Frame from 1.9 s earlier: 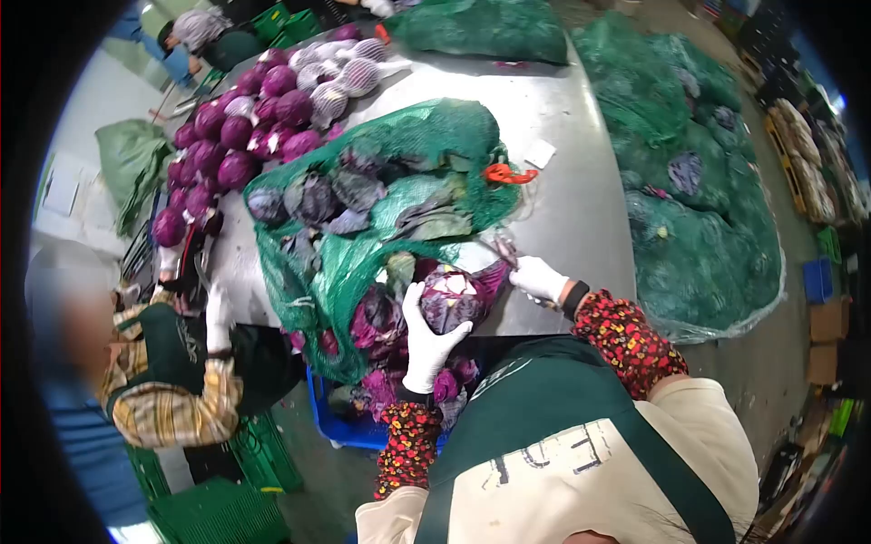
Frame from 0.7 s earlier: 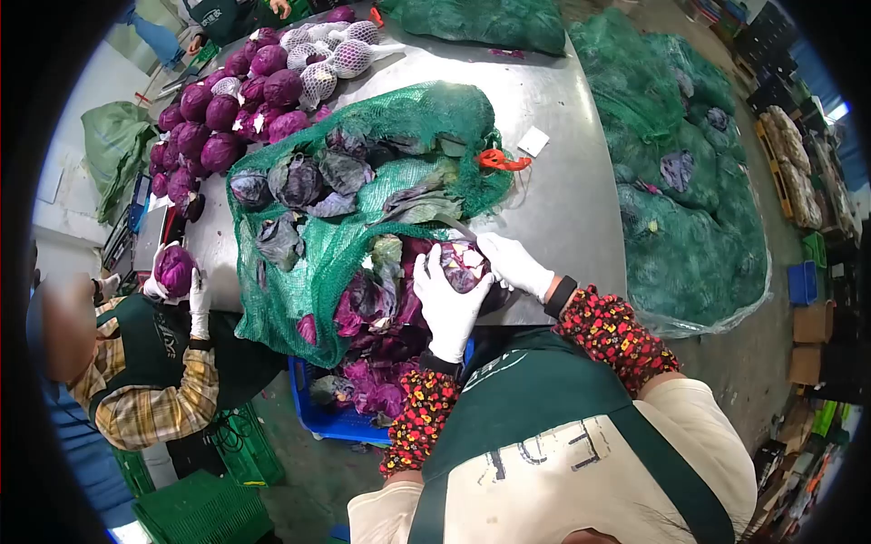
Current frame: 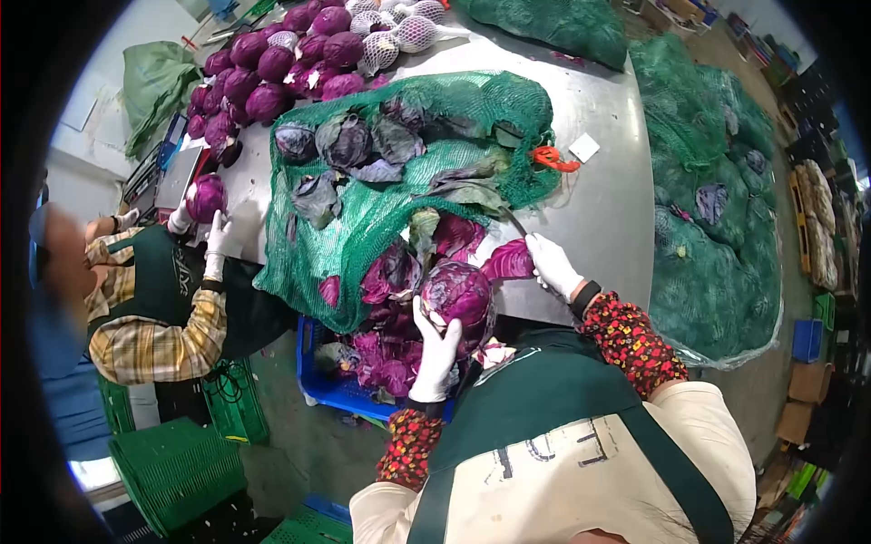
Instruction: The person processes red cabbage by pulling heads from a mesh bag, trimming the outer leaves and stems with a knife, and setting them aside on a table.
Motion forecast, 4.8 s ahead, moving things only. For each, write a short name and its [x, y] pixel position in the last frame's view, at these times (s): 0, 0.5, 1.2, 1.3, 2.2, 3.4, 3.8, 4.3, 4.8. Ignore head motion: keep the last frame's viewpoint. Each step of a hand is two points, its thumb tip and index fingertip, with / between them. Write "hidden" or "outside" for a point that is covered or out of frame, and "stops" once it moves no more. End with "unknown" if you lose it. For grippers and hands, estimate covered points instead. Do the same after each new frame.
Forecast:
red cabbage head: [456, 295] [514, 265] [508, 270] [509, 279] [501, 261] [488, 257] [481, 267] [498, 267] [519, 283]
trimming knife: [520, 228] [514, 234] [514, 211] [517, 208] [508, 228] [496, 219] [511, 242] [494, 254] [527, 219]
left hand: [458, 320]/[418, 296] [526, 295]/[496, 233] [513, 305]/[494, 235] [513, 318]/[493, 245] [524, 279]/[485, 236] [503, 278]/[457, 230] [491, 277]/[455, 239] [519, 290]/[484, 242] [528, 312]/[505, 251]
right hand: [528, 243]/[524, 249] [529, 264]/[526, 234] [527, 220]/[532, 220] [528, 216]/[531, 214] [528, 245]/[526, 236] [499, 244]/[502, 225] [524, 266]/[525, 259] [517, 262]/[514, 242] [543, 232]/[544, 232]

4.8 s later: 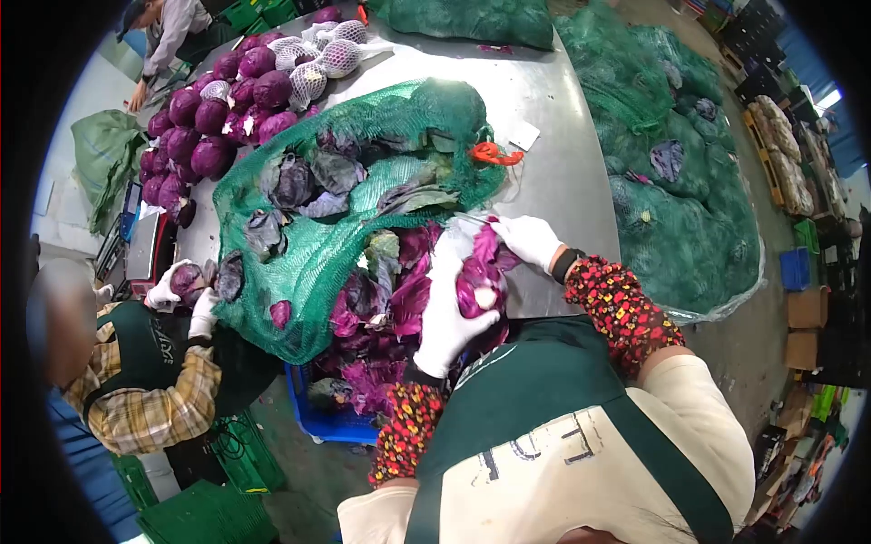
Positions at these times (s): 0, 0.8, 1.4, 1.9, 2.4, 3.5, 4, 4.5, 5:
red cabbage head: [479, 287] [491, 286] [476, 283] [467, 281] [455, 286] [460, 283] [385, 293] [372, 305] [380, 308]
trimming knife: [478, 220] [469, 222] [479, 245] [484, 231] [485, 250] [456, 248] [447, 253] [471, 228] [416, 253]
bunch of loose purple cabbage leaves: hidden hidden [498, 247] [498, 247] [498, 247] [498, 247] [498, 247] [453, 294] hidden
left hand: [495, 314]/[458, 258] [500, 316]/[463, 245] [496, 314]/[462, 261] [480, 316]/[461, 252] [470, 319]/[426, 257] [477, 314]/[440, 258] [359, 303]/[369, 277] [340, 321]/[383, 280] [342, 326]/[394, 289]
right hand: [497, 230]/[498, 229] [479, 233]/[479, 225] [493, 284]/[490, 243] [492, 272]/[478, 237] [488, 274]/[492, 257] [473, 268]/[471, 242] [445, 277]/[439, 277] [463, 245]/[462, 212] [422, 300]/[396, 261]

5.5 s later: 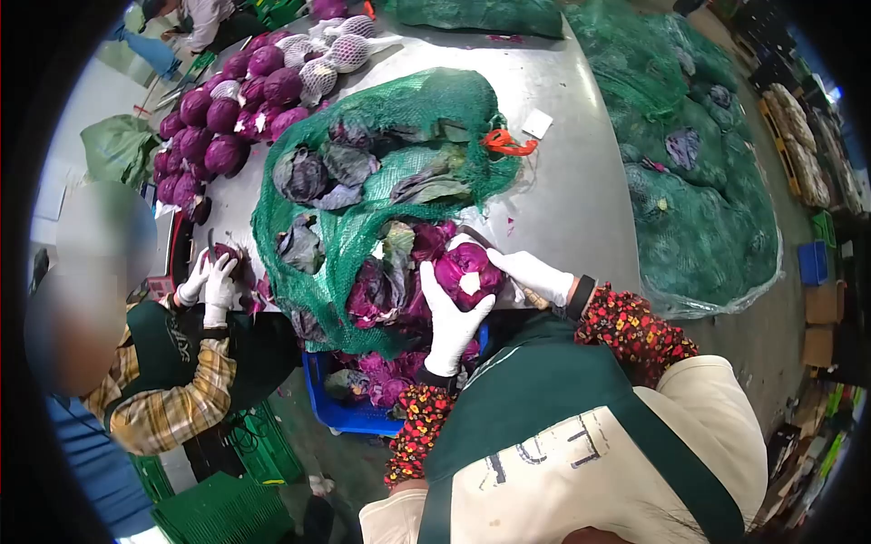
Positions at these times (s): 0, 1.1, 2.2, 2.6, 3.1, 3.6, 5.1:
red cabbage head: [465, 273] [475, 239] [472, 282] [479, 282] [487, 277] [475, 284] [431, 313]
trimming knife: [483, 243] [477, 214] [491, 280] [513, 220] [483, 221] [473, 219] [473, 254]
purple cabbage offcut: hidden hidden [512, 226] [515, 242] [525, 233] [537, 223] [537, 223]
left hand: [490, 298]/[430, 262] [509, 242]/[460, 216] [496, 293]/[438, 266] [500, 299]/[460, 262] [501, 308]/[480, 256] [492, 307]/[454, 262] [468, 342]/[389, 280]
right hand: [490, 251]/[487, 273] [504, 233]/[493, 220] [525, 285]/[508, 244] [525, 240]/[520, 216] [487, 234]/[498, 231] [486, 242]/[482, 229] [464, 291]/[450, 249]

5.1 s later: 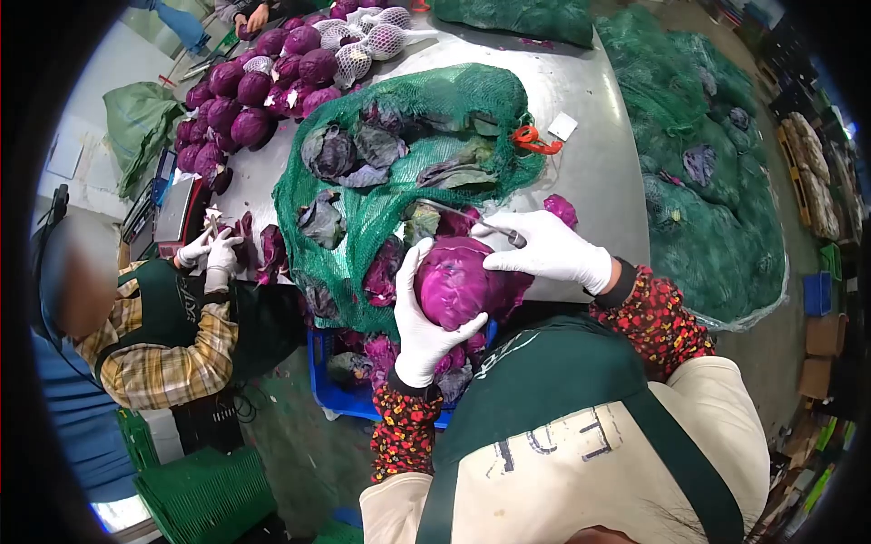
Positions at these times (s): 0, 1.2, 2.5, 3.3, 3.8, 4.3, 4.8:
red cabbage head: [456, 283] [465, 269] [489, 253] [498, 244] [484, 274] [488, 251] [483, 248]
trimming knife: [501, 230] [496, 265] [506, 237] [505, 221] [513, 203] [498, 229] [483, 236]
left hand: [488, 316]/[419, 246] [500, 308]/[420, 243] [505, 266]/[465, 226] [520, 260]/[476, 220] [499, 306]/[459, 252] [511, 271]/[458, 220] [510, 265]/[460, 232]
right hand: [490, 264]/[478, 225] [499, 246]/[486, 276] [521, 248]/[523, 237] [514, 238]/[511, 228] [525, 219]/[534, 217] [519, 246]/[515, 241] [499, 244]/[493, 221]

